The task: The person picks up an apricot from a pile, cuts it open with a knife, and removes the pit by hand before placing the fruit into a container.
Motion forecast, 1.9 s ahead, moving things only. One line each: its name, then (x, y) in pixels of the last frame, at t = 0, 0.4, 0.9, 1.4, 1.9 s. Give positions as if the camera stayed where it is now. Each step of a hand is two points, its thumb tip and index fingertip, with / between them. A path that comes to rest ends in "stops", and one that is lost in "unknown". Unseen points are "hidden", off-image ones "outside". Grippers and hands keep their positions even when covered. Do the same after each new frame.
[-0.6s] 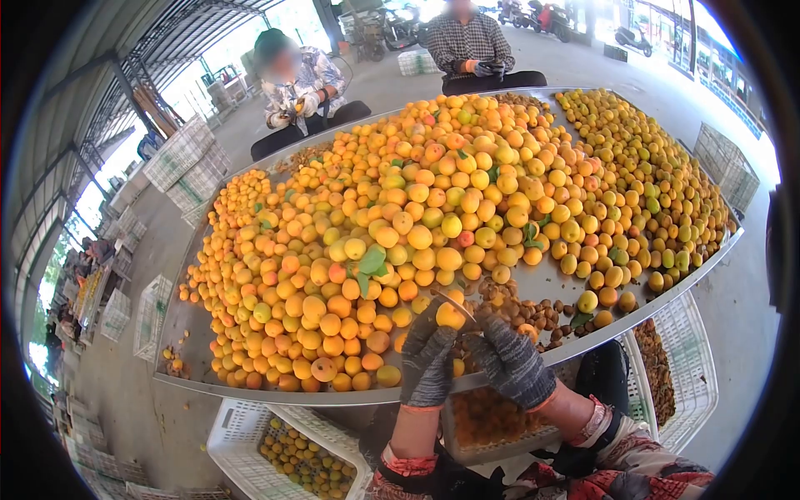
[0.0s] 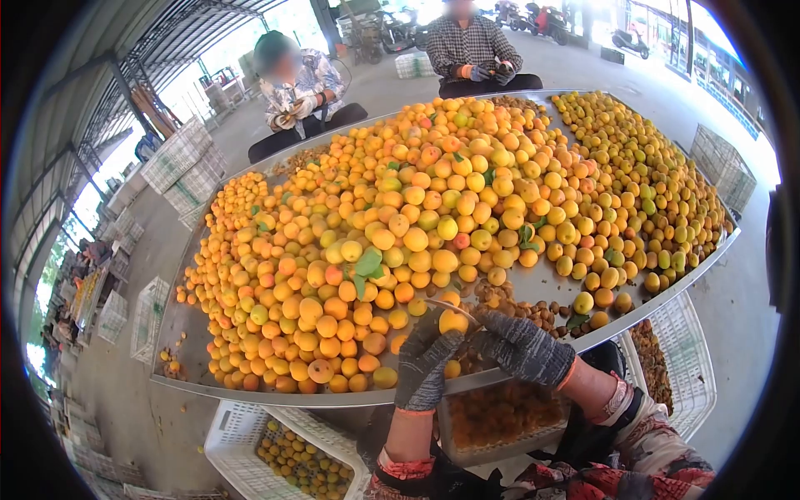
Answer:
orange apricot: (452, 322) (445, 316) (448, 320) (447, 321) (435, 321)
small knife: (458, 310) (458, 311) (457, 311) (452, 310) (442, 319)
left hand: (454, 334)/(448, 312) (435, 321)/(440, 309) (447, 323)/(446, 311) (458, 329)/(445, 308) (433, 322)/(437, 318)
right hand: (488, 355)/(474, 328) (464, 357)/(461, 335) (476, 355)/(467, 328) (479, 357)/(465, 327) (463, 360)/(454, 331)

